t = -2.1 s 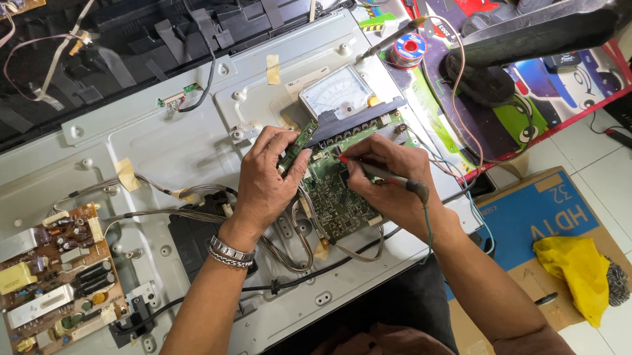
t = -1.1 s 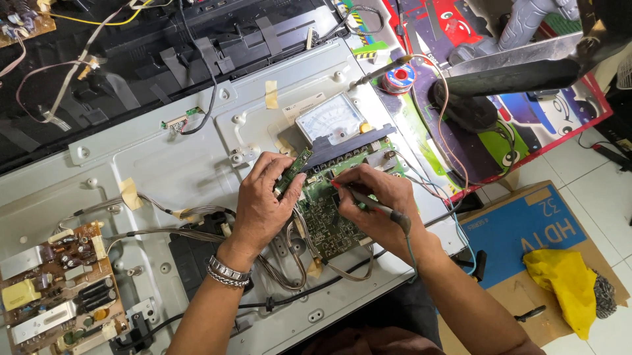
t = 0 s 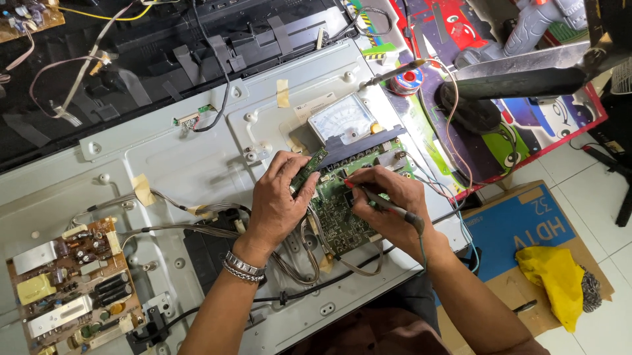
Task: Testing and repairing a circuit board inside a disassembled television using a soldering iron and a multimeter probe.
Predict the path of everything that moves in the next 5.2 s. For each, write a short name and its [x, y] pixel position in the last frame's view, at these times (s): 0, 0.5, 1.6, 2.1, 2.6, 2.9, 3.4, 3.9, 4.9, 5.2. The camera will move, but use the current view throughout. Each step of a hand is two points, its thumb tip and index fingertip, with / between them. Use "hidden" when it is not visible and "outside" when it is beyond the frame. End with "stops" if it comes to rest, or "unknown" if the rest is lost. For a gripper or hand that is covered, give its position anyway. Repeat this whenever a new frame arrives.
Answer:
grey multimeter probe with red tip: [383, 203] [385, 198] [388, 199] [386, 200] [385, 200] [415, 193] [438, 232] [424, 239] [424, 240] [430, 250]
right hand: [356, 189]/[350, 181] [357, 187]/[349, 180] [360, 185]/[352, 178] [358, 187]/[350, 179] [358, 189]/[350, 180] [389, 175]/[382, 164] [410, 211]/[404, 201] [395, 220]/[390, 206] [398, 223]/[394, 208] [409, 231]/[404, 216]

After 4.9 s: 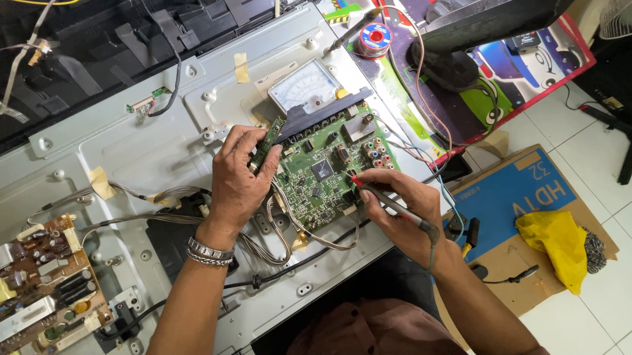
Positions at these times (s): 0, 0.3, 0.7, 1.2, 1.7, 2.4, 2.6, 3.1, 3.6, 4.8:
grey multimeter probe with red tip: [393, 205] [403, 217] [370, 261] [348, 273] [354, 253] [333, 282] [345, 259] [342, 236] [364, 222] [351, 228]
left hand: [276, 143]/[271, 139] [275, 143]/[270, 140] [270, 148]/[268, 136] [266, 155]/[269, 135] stops
right hand: [366, 190]/[359, 175] [380, 199]/[374, 183] [338, 249]/[331, 231] [321, 258]/[309, 250] [324, 236]/[319, 212] [302, 269]/[291, 254] [314, 246]/[308, 227] [311, 217]/[307, 201] [327, 206]/[322, 193] [313, 216]/[309, 205]

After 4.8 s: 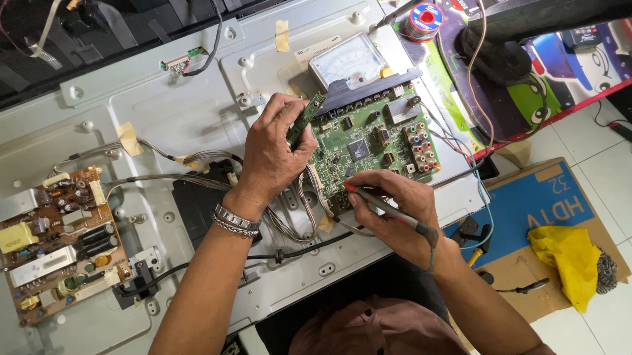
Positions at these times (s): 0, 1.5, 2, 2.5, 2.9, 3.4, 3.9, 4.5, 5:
grey multimeter probe with red tip: [390, 210] [377, 207] stops
left hand: [304, 126]/[313, 111] [305, 126]/[311, 113] [304, 124]/[311, 108] [308, 126]/[309, 100] [319, 125]/[311, 103] [318, 122]/[312, 103] [315, 120]/[305, 103] stops
right hand: [351, 193]/[348, 181] [339, 192]/[334, 181] [339, 191]/[335, 181] [343, 200]/[338, 181] [338, 198]/[338, 183] [342, 199]/[339, 182] [337, 199]/[331, 184] stops

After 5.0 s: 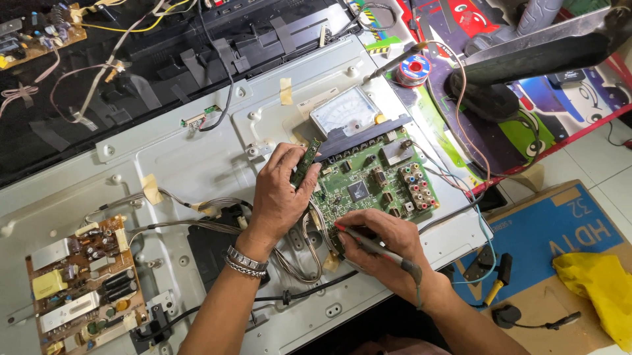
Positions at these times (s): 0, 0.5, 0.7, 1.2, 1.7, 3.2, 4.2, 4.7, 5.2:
grey multimeter probe with red tip: [378, 248] [378, 250] [378, 249] [382, 253] [390, 259] [369, 241] [370, 238] [394, 236] [459, 245]
right hand: [339, 238]/[337, 226] [341, 237]/[340, 226] [341, 237]/[339, 224] [346, 241]/[345, 227] [353, 249]/[350, 232] [342, 255]/[348, 218] [343, 249]/[352, 212] [369, 225]/[368, 204] [431, 223]/[417, 199]

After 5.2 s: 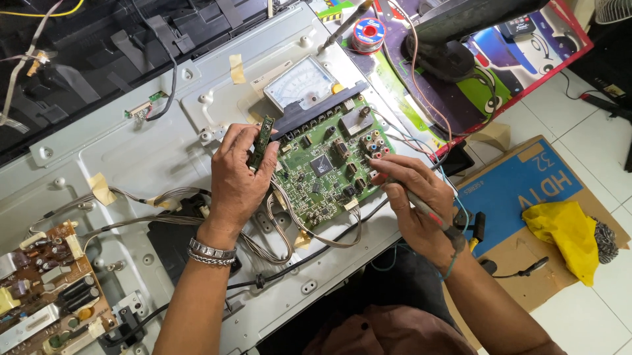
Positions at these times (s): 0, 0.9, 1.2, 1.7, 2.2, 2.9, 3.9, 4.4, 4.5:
grey multimeter probe with red tip: [421, 205] [405, 197] [409, 118] [394, 123] [394, 130] [375, 128] stops
narrow green circuit board: [261, 142] [261, 142] [261, 143] [261, 142] [261, 145] [274, 127] [291, 122] [286, 124] [286, 125]
grey wire harness with white connector: [174, 219] [174, 219] [174, 219] [174, 219] [174, 219] hidden [190, 200] [193, 199] [194, 203]
left hand: [270, 140]/[269, 135] [270, 141]/[269, 136] [271, 142]/[269, 137] [271, 142]/[268, 136] [274, 143]/[268, 136] [281, 136]/[276, 120] [296, 134]/[291, 115] [289, 134]/[286, 118] [288, 134]/[287, 117]
right hand: [389, 186]/[375, 164] [375, 181]/[371, 155] [402, 105]/[396, 88] [403, 106]/[384, 88] [402, 114]/[388, 96] [88, 226]/[103, 224] [89, 232]/[103, 234] [93, 228]/[105, 230] [96, 228]/[109, 231]

